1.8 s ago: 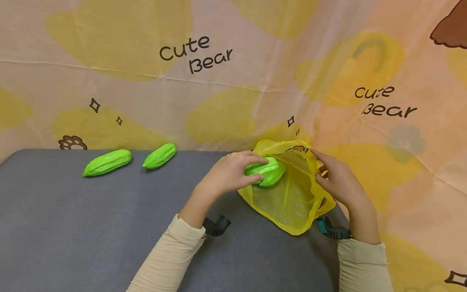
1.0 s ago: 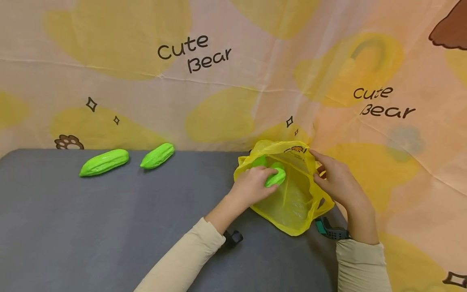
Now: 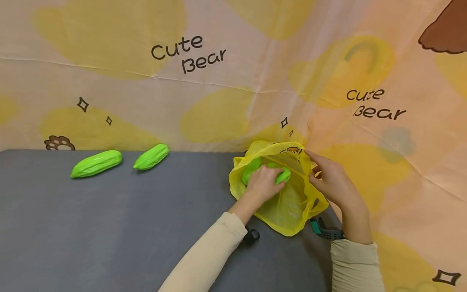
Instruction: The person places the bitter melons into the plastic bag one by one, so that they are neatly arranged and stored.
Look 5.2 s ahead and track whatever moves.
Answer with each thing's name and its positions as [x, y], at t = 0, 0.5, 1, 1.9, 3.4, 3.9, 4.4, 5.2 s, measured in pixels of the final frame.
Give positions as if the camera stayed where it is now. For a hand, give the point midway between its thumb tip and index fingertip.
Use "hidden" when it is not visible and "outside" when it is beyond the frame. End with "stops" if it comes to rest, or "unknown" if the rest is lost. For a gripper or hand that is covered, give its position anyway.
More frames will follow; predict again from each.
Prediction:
left hand: [283, 177] [284, 179] [280, 178] [279, 178] [270, 172] [244, 160] [216, 149] [185, 144]

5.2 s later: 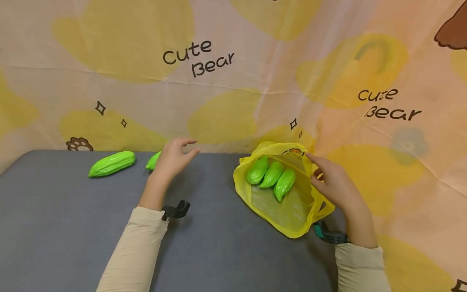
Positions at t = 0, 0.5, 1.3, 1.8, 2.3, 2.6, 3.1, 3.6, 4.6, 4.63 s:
green bitter melon: [155, 161] [155, 161] [163, 157] [163, 157] [163, 157] [163, 157] [168, 146] [179, 138] [216, 141] [218, 142]
left hand: [194, 145] [172, 145] [165, 150] [163, 153] [163, 155] [163, 155] [168, 144] [181, 136] [219, 143] [221, 144]

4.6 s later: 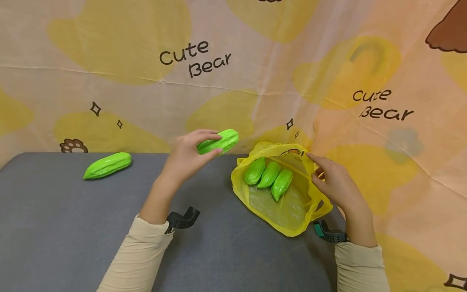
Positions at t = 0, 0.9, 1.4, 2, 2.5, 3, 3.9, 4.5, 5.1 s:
green bitter melon: [218, 143] [258, 168] [265, 175] [265, 172] [267, 170] [268, 169] [267, 168] [268, 166] [264, 166]
left hand: [219, 145] [257, 171] [268, 178] [268, 171] [265, 167] [267, 163] [266, 165] [267, 167] [263, 171]

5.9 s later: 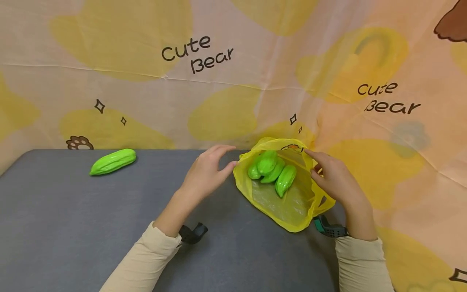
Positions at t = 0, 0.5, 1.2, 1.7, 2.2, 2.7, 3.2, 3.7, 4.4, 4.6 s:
green bitter melon: [114, 161] [114, 161] [114, 161] [114, 161] [114, 161] [114, 161] [115, 160] [124, 161] [135, 161] [141, 160]
left hand: [234, 156] [205, 146] [170, 138] [154, 139] [139, 145] [126, 151] [120, 154] [127, 156] [138, 156] [144, 156]

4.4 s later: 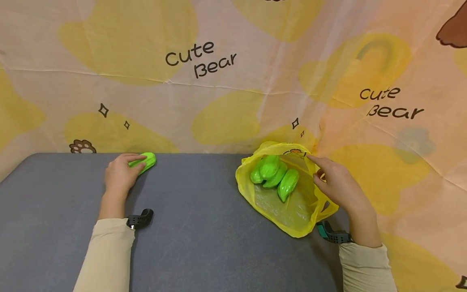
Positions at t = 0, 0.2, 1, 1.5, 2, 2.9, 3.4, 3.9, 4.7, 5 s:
green bitter melon: [138, 165] [144, 164] [164, 165] [187, 169] [193, 171] [202, 173] [206, 174] [213, 169] [251, 175] [265, 177]
left hand: [141, 159] [146, 160] [168, 161] [192, 165] [198, 168] [207, 172] [210, 172] [216, 168] [251, 180] [266, 181]

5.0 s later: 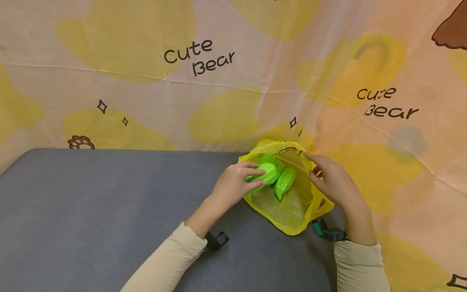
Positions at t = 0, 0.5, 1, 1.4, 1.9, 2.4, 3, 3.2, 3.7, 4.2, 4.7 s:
green bitter melon: [260, 174] [276, 173] [283, 170] [285, 169] [285, 170] [284, 170] [284, 169] stops
left hand: [263, 178] [280, 177] [291, 174] [292, 170] [291, 171] [288, 173] [287, 173] [286, 173] [286, 172] [286, 174] [285, 176]

